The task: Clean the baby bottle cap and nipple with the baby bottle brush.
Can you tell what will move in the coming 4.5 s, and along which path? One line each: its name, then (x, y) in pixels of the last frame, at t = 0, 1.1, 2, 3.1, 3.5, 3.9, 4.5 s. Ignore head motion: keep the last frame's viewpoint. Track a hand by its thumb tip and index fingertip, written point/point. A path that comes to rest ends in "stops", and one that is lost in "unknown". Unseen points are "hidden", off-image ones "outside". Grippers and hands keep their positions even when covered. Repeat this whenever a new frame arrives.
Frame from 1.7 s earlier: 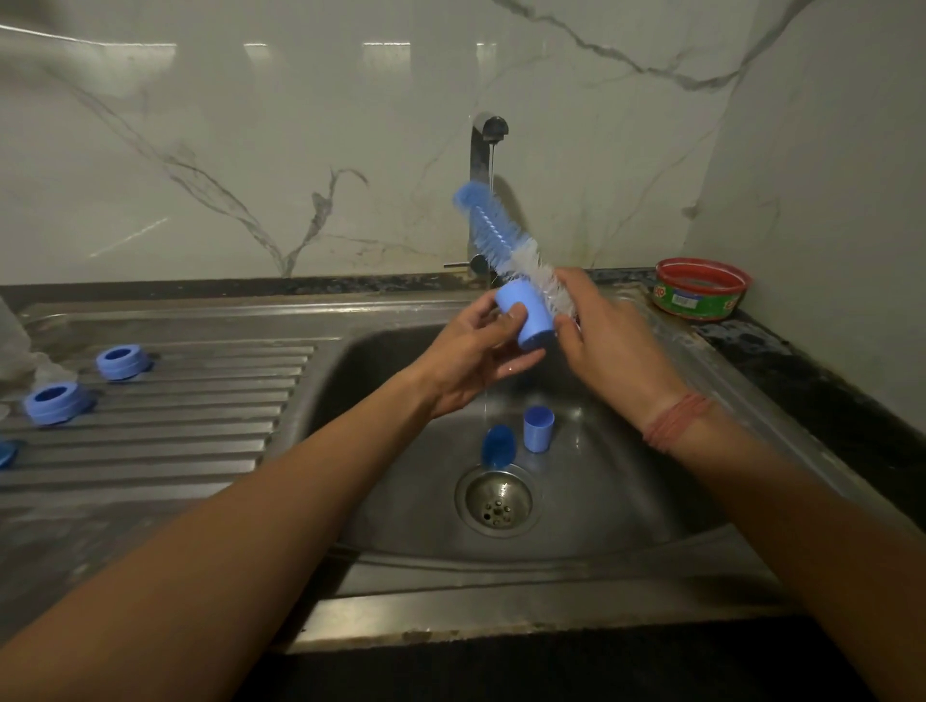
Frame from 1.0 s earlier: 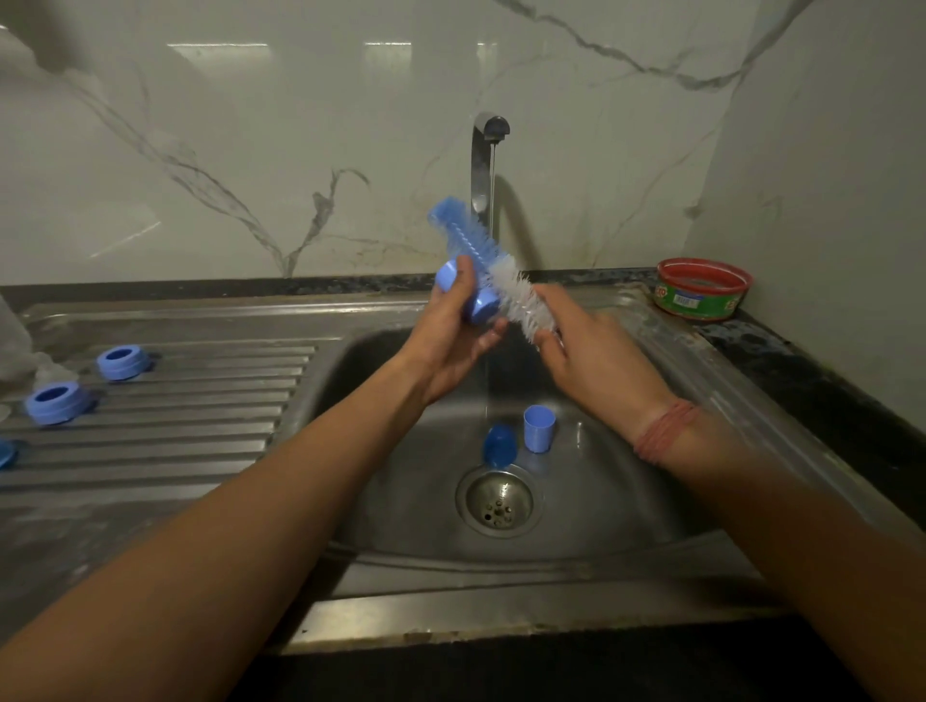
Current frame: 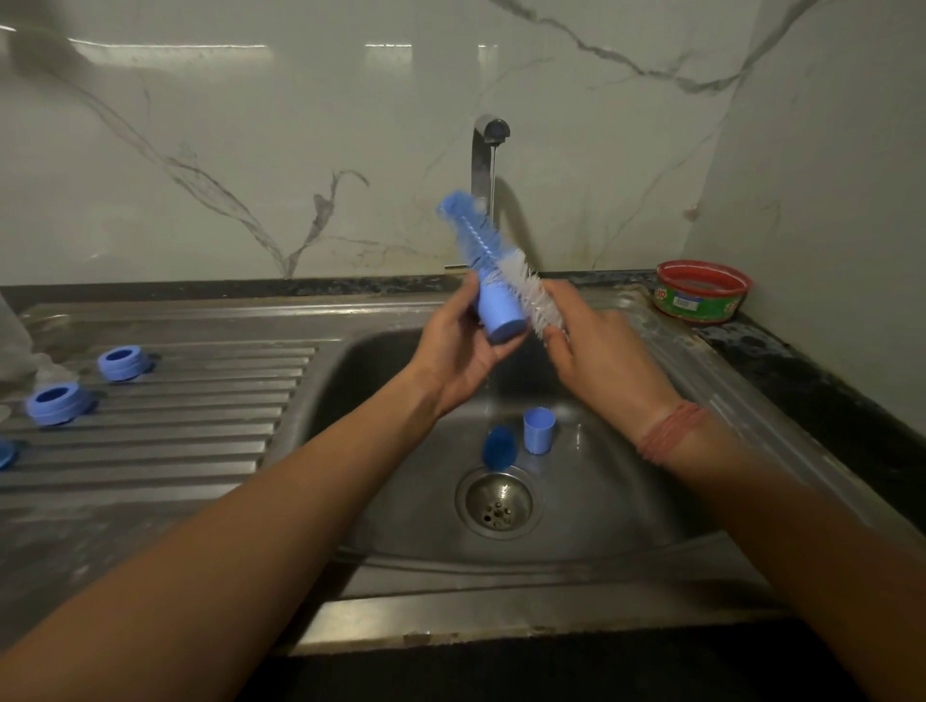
blue and white bottle brush: (522, 279) (495, 302) (534, 290) (513, 297) (482, 315) (518, 297) (527, 292)
light blue bottle cap: (499, 310) (446, 294) (508, 304) (488, 311) (432, 301) (500, 312) (501, 304)
left hand: (477, 280)/(507, 282) (453, 268)/(473, 264) (496, 286)/(506, 286) (475, 295)/(496, 293) (432, 280)/(436, 282) (481, 288)/(500, 288) (488, 293)/(484, 284)
right hand: (547, 323)/(534, 276) (531, 344)/(511, 295) (554, 333)/(534, 287) (550, 349)/(521, 291) (524, 365)/(490, 303) (544, 349)/(518, 285) (552, 343)/(528, 282)

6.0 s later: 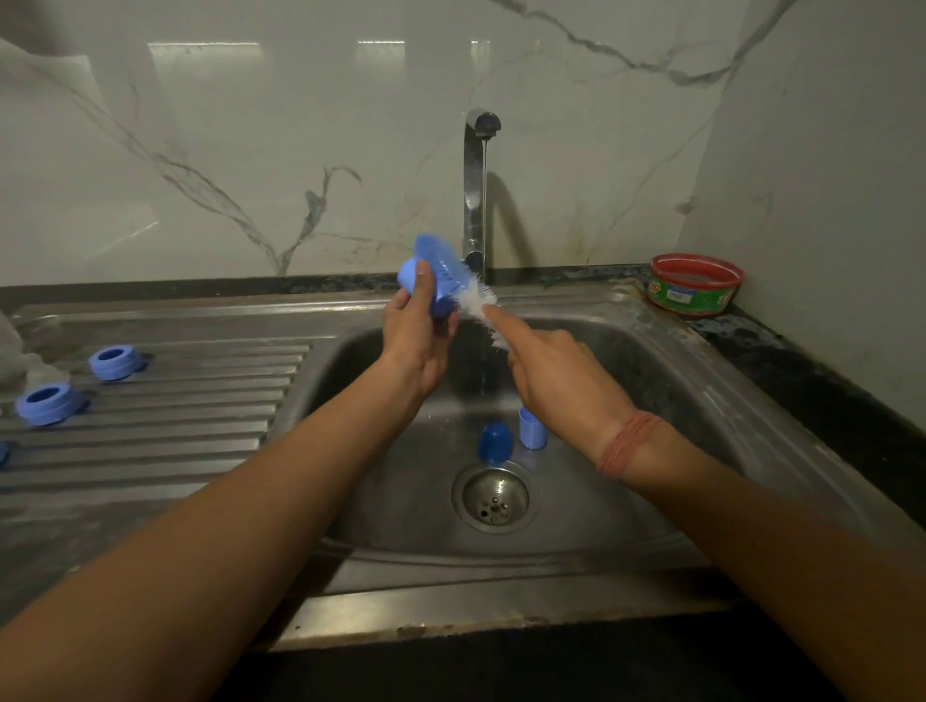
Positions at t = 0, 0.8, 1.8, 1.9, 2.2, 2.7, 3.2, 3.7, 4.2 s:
blue and white bottle brush: (476, 301) (505, 312) (517, 315) (522, 332) (535, 333) (585, 315) (585, 322) stops
light blue bottle cap: (425, 287) (387, 288) (443, 290) (448, 289) (428, 297) (463, 315) (470, 307) stops
left hand: (427, 271)/(434, 279) (368, 260)/(383, 276) (439, 272)/(446, 273) (440, 275)/(446, 263) (422, 269)/(433, 279) (467, 310)/(467, 304) (458, 297)/(469, 305) stops
right hand: (518, 352)/(485, 291) (557, 333)/(517, 289) (553, 322)/(528, 293) (555, 338)/(532, 316) (569, 338)/(550, 315) (612, 322)/(594, 304) (611, 326)/(597, 307) stops

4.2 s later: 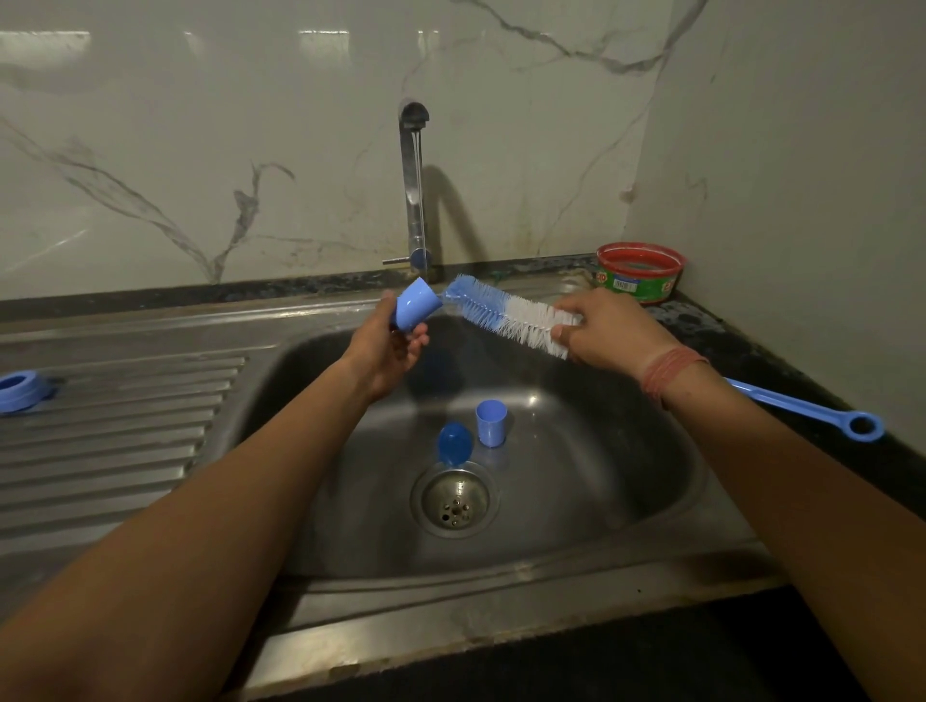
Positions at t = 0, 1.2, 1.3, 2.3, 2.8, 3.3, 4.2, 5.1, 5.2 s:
blue and white bottle brush: (528, 321) (530, 321) (529, 321) (526, 324) (528, 324) (528, 323) (531, 321) (497, 391) (488, 400)
light blue bottle cap: (415, 304) (420, 307) (411, 302) (420, 318) (428, 320) (423, 310) (426, 330) (383, 378) (338, 364)
left hand: (397, 296)/(418, 312) (401, 307)/(420, 320) (396, 303)/(419, 320) (428, 293)/(430, 315) (433, 326)/(425, 316) (431, 311)/(419, 301) (438, 320)/(426, 318) (379, 389)/(376, 348) (347, 372)/(346, 329)
right hand: (553, 324)/(543, 305) (555, 326)/(541, 309) (555, 326)/(541, 307) (553, 329)/(540, 311) (555, 329)/(541, 311) (554, 327)/(541, 307) (559, 328)/(546, 308) (529, 389)/(511, 378) (520, 395)/(504, 382)

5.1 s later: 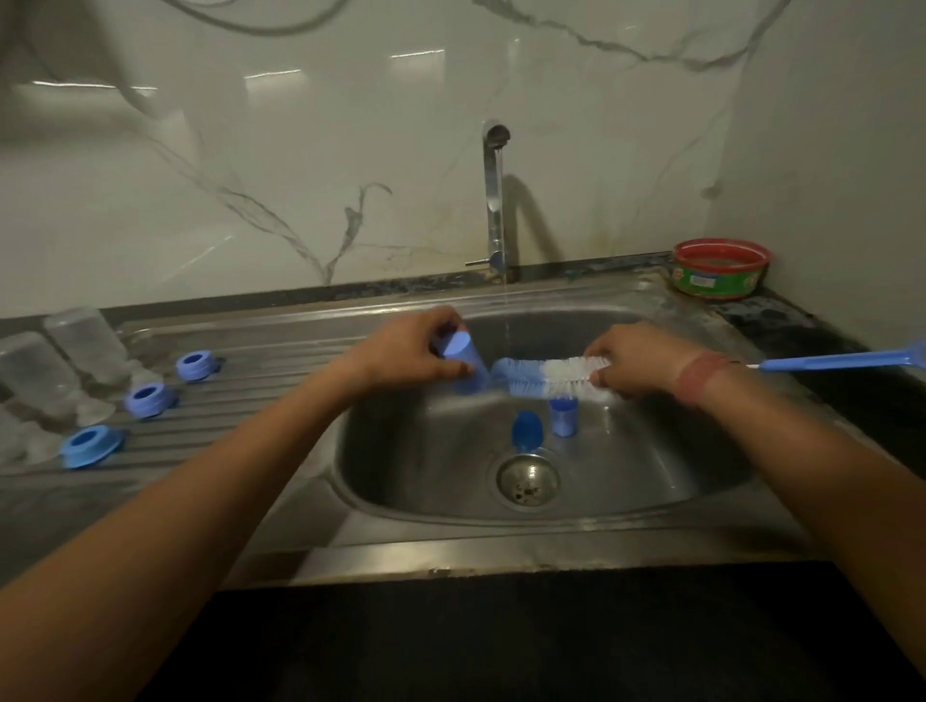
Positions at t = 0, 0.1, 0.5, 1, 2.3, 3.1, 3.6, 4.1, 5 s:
blue and white bottle brush: (566, 378) (557, 386) (539, 398) (536, 405) (623, 354) (572, 363) (536, 330) (547, 346) (543, 319)
light blue bottle cap: (464, 362) (425, 349) (189, 394) (115, 435) hidden (154, 424) stops
light blue bottle cap: (563, 417) (563, 417) (563, 417) (563, 417) (560, 414) (476, 368) (475, 333) (476, 328) (475, 315)
left hand: (461, 371)/(459, 337) (435, 355)/(435, 319) (207, 396)/(222, 360) (138, 440)/(150, 397) (562, 426)/(563, 393) (476, 379)/(479, 345) (475, 316)/(484, 332) (477, 339)/(485, 319) (480, 310)/(485, 314)
right hand: (596, 376)/(579, 367) (587, 382)/(572, 371) (567, 395)/(554, 382) (560, 399)/(550, 383) (641, 351)/(647, 340) (603, 359)/(589, 345) (566, 328)/(550, 314) (574, 338)/(567, 335) (570, 315)/(566, 301)

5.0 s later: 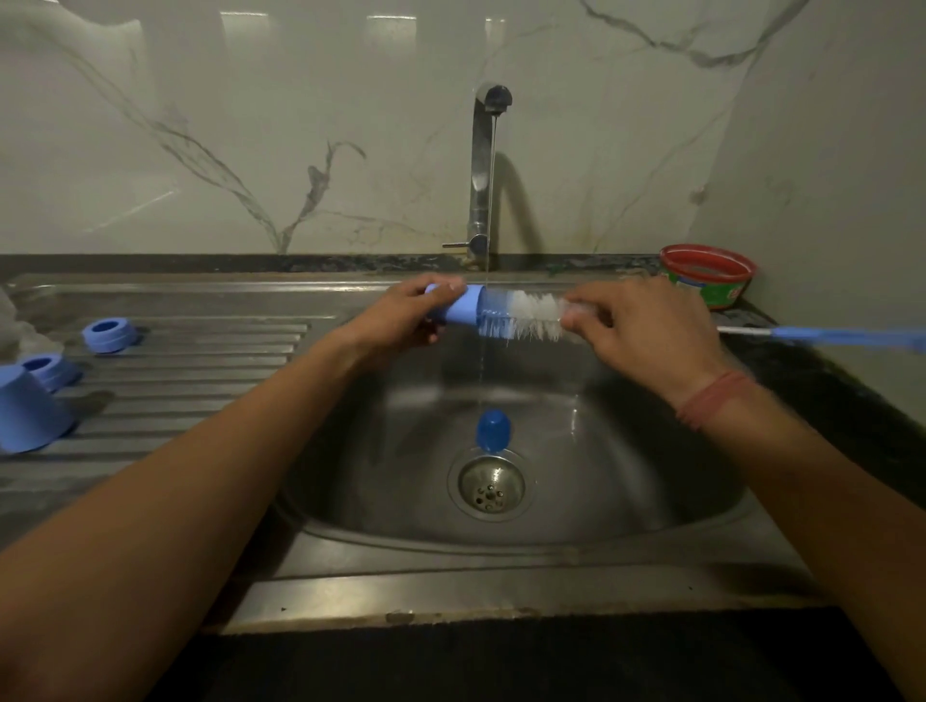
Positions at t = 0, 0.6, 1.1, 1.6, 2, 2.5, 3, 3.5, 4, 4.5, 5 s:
blue and white bottle brush: (532, 314) (542, 321) (545, 313) (538, 307) (537, 318) (563, 324) (544, 285) (527, 283) (514, 293) (522, 285) (551, 270)
light blue bottle cap: (454, 302) (461, 304) (462, 300) (462, 302) (459, 310) (442, 313) (486, 291) (459, 269) (443, 277) (459, 269) (503, 275)
left hand: (462, 297)/(466, 302) (462, 309)/(470, 298) (465, 302)/(471, 295) (461, 295)/(466, 307) (457, 285)/(458, 316) (438, 337)/(441, 296) (496, 304)/(491, 289) (476, 252)/(483, 260) (464, 253)/(474, 254) (480, 261)/(469, 261) (514, 286)/(497, 271)
right hand: (564, 312)/(559, 296) (570, 321)/(567, 307) (575, 309)/(571, 288) (571, 310)/(568, 290) (568, 316)/(564, 294) (590, 311)/(591, 292) (568, 306)/(564, 279) (548, 308)/(537, 277) (536, 316)/(525, 279) (545, 309)/(533, 279) (562, 297)/(554, 265)

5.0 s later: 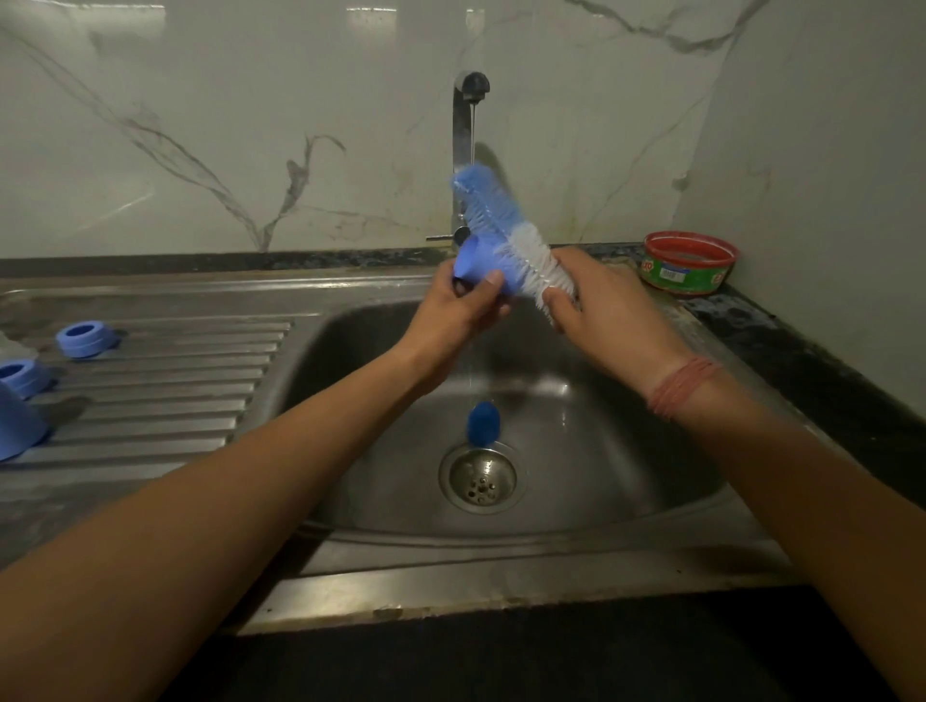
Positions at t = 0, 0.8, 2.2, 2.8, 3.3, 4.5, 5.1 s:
blue and white bottle brush: (534, 259) (501, 281) (506, 279) (491, 282) (480, 285) (482, 285) (494, 274)
light blue bottle cap: (486, 265) (433, 261) (472, 288) (458, 285) (427, 281) (432, 272) (478, 290)
left hand: (498, 276)/(481, 262) (460, 237)/(472, 253) (477, 259)/(490, 266) (449, 261)/(464, 267) (431, 247)/(444, 264) (441, 247)/(444, 264) (468, 265)/(481, 272)
right hand: (546, 286)/(537, 254) (520, 304)/(506, 270) (529, 305)/(510, 263) (520, 314)/(500, 273) (511, 320)/(486, 269) (510, 321)/(490, 269) (518, 314)/(497, 268)

